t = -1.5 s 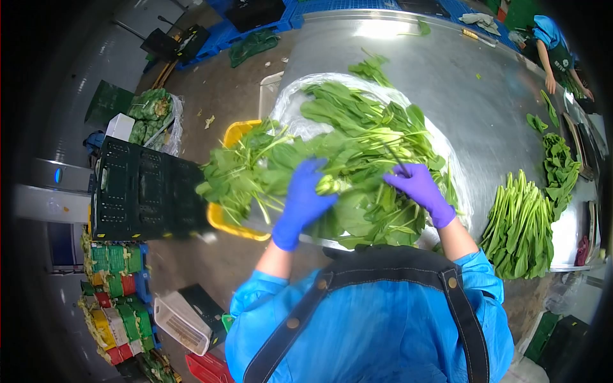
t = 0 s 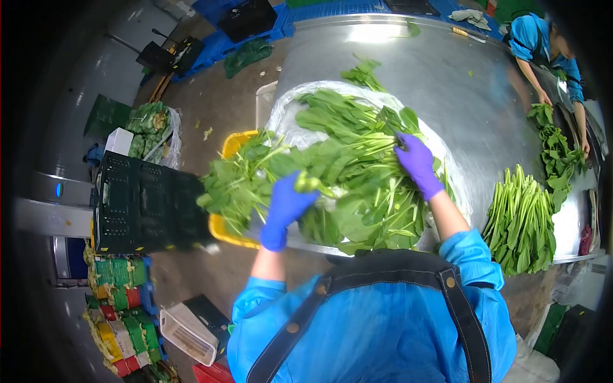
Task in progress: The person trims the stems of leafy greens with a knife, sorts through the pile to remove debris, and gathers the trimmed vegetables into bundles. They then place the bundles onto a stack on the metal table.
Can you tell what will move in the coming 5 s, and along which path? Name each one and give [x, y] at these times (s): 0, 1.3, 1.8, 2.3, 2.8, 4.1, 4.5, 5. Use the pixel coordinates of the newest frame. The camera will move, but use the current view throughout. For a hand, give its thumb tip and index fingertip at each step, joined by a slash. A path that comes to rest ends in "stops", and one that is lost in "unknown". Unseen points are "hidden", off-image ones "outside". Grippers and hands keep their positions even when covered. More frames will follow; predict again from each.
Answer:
dark-bladed knife: [399, 144] [386, 181] [382, 193] [409, 176] [400, 133] [365, 178] [371, 177] [373, 185]
bundle of leafy greens: [324, 193] [366, 211] [363, 211] [352, 207] [337, 200] [351, 203] [351, 201] [354, 210]
left hand: [315, 192]/[308, 180] [374, 216]/[367, 196] [370, 215]/[366, 196] [347, 208]/[342, 192] [346, 202]/[352, 183] [361, 207]/[359, 178] [359, 202]/[355, 175] [356, 211]/[355, 191]
right hand: [393, 148]/[397, 134] [399, 192]/[390, 167] [376, 199]/[375, 190] [392, 183]/[394, 178] [388, 149]/[387, 145] [383, 182]/[367, 161] [361, 187]/[358, 171] [362, 192]/[366, 181]

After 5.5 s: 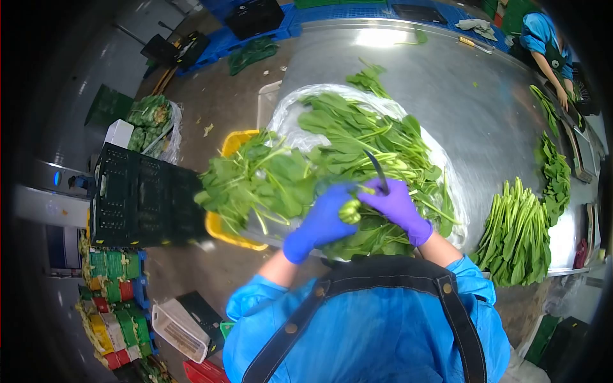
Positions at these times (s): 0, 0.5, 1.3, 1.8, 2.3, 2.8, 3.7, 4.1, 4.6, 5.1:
dark-bladed knife: [378, 172] [383, 176] [371, 185] [398, 160] [420, 161] [388, 186] [407, 158] [408, 158] [401, 183] [390, 172]
bundle of leafy greens: [352, 220] [355, 218] [355, 218] [313, 208] [365, 214] [348, 212] [334, 206] [332, 210] [363, 215] [361, 206]
left hand: [355, 223]/[355, 202] [361, 224]/[367, 204] [361, 196]/[362, 190] [303, 192]/[303, 161] [372, 215]/[378, 187] [355, 221]/[358, 192] [338, 200]/[340, 177] [330, 204]/[338, 174] [367, 221]/[381, 185] [365, 218]/[367, 178]
right hand: [361, 197]/[366, 192] [370, 198]/[374, 197] [365, 201]/[366, 206] [393, 163]/[395, 156] [392, 185]/[391, 183] [396, 189]/[384, 169] [400, 161]/[399, 152] [406, 165]/[408, 148] [385, 196]/[378, 173] [404, 176]/[394, 149]

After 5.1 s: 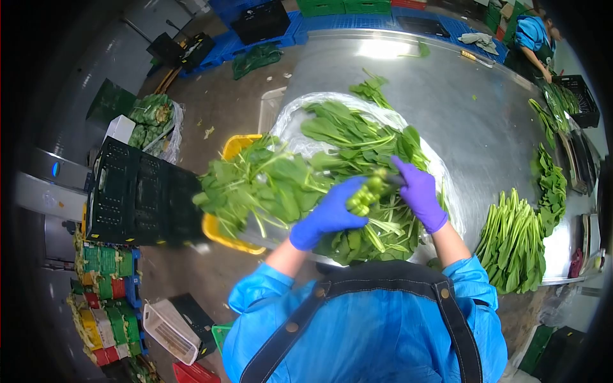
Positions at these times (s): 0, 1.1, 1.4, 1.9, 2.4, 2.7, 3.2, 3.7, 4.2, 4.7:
dark-bladed knife: [391, 179] [409, 183] [406, 189] [502, 207] [528, 212] [540, 215] [438, 184] [412, 178] [376, 197] [392, 195]
bundle of leafy greens: [362, 211] [298, 214] [364, 187] [478, 222] [509, 248] hidden hidden hidden hidden hidden
bundle of leafy greens: hidden hidden hidden hidden hidden hidden [367, 216] [354, 204] [352, 218] [351, 222]
left hand: [366, 222]/[369, 184] [239, 220]/[252, 176] [341, 168]/[344, 130] [476, 193]/[476, 178] [372, 228]/[382, 218] [356, 219]/[363, 208] [378, 221]/[380, 204] [358, 199]/[363, 189] [360, 209]/[364, 200] [355, 208]/[357, 199]
right hand: [404, 183]/[395, 157] [414, 194]/[413, 173] [393, 206]/[407, 161] [477, 227]/[479, 206] [525, 248]/[540, 242] [536, 213]/[545, 201] [422, 201]/[422, 183] [399, 184]/[398, 168] [388, 201]/[374, 179] [373, 215]/[375, 217]

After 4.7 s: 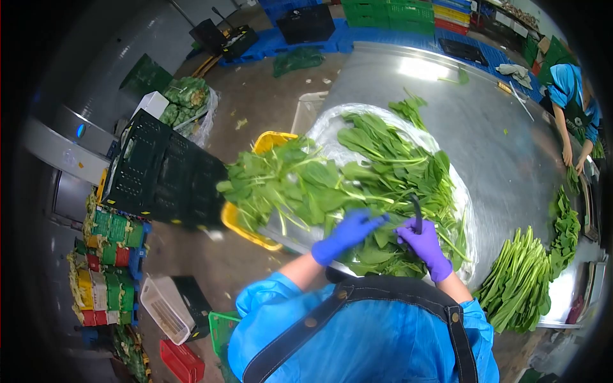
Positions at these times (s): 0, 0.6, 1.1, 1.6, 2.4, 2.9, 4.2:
dark-bladed knife: [418, 214] [432, 204] [445, 203] [422, 216] [422, 202] [426, 208] [431, 201]
bundle of leafy greens: [375, 235] [379, 215] [394, 218] [395, 233] [386, 238] [367, 224] [360, 210]
left hand: [381, 221]/[384, 213] [384, 202]/[382, 200] [393, 215]/[393, 202] [407, 225]/[406, 210] [392, 220]/[391, 212] [370, 188]/[378, 190] [376, 195]/[380, 191]
right hand: [398, 230]/[399, 233] [430, 204]/[434, 201] [430, 219]/[430, 212] [426, 224]/[422, 200] [407, 216]/[404, 210] [416, 228]/[412, 215] [423, 209]/[429, 198]

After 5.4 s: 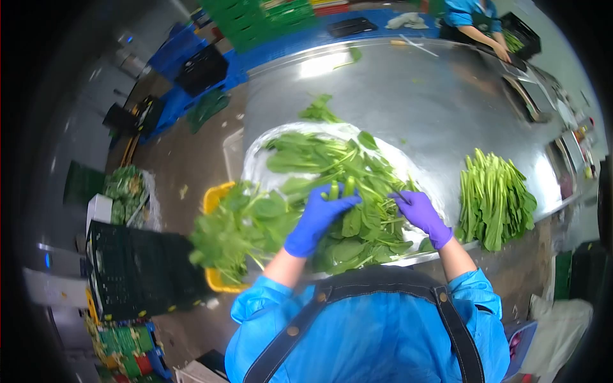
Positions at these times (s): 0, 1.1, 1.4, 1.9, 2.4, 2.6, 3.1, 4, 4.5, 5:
dark-bladed knife: [398, 196] [523, 172] [523, 156] [523, 133] [521, 113] [527, 117] [466, 159] [343, 175] [357, 149] [357, 160]
stack of trimmed greens: [494, 198] [490, 203] [485, 201] [481, 105] [486, 97] stops
bundle of leafy greens: hidden hidden hidden hidden hidden hidden hidden [292, 162] [292, 176] [302, 176]
left hand: [357, 201]/[356, 192] [486, 181]/[481, 183] [489, 174]/[487, 179] [493, 72]/[493, 79] [485, 63]/[479, 56] [477, 111]/[473, 101] [427, 199]/[412, 173] [320, 168]/[318, 165] [314, 174]/[318, 164] [321, 174]/[315, 159]
right hand: [395, 202]/[390, 195] [523, 174]/[515, 174] [515, 181]/[504, 181] [507, 100]/[500, 99] [514, 111]/[516, 116] [521, 120]/[524, 119] [467, 175]/[463, 165] [346, 187]/[348, 192] [353, 161]/[352, 159] [351, 161]/[348, 155]

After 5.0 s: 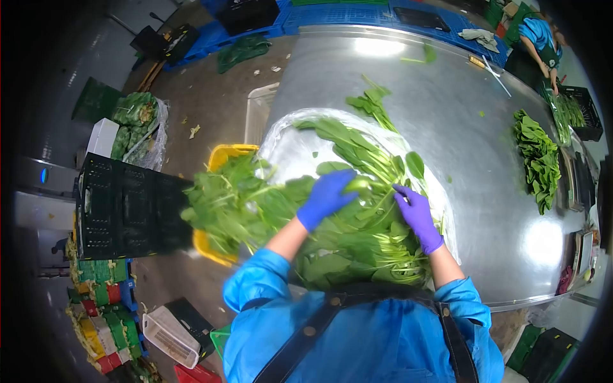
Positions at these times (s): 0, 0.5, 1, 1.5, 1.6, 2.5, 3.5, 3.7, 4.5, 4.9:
dark-bladed knife: [402, 195] [352, 198] [355, 212] [373, 191] [379, 190] [410, 176] [401, 187] [398, 171] [403, 182] [383, 160]
bundle of leafy greens: [333, 190] [336, 200] [330, 213] [328, 206] [306, 192] [338, 192] [306, 191] [321, 194] [344, 201] [331, 185]
left hand: [355, 196]/[355, 175] [348, 208]/[349, 183] [340, 218]/[340, 199] [345, 216]/[344, 191] [329, 196]/[326, 177] [375, 198]/[379, 178] [329, 190]/[332, 177] [347, 196]/[350, 184] [365, 204]/[365, 189] [348, 176]/[343, 167]
right hand: [396, 195]/[395, 185] [367, 202]/[356, 171] [344, 226]/[339, 199] [355, 210]/[361, 204] [372, 203]/[375, 201] [396, 195]/[396, 182] [393, 193]/[396, 184] [392, 183]/[394, 175] [403, 187]/[396, 165] [381, 166]/[382, 153]

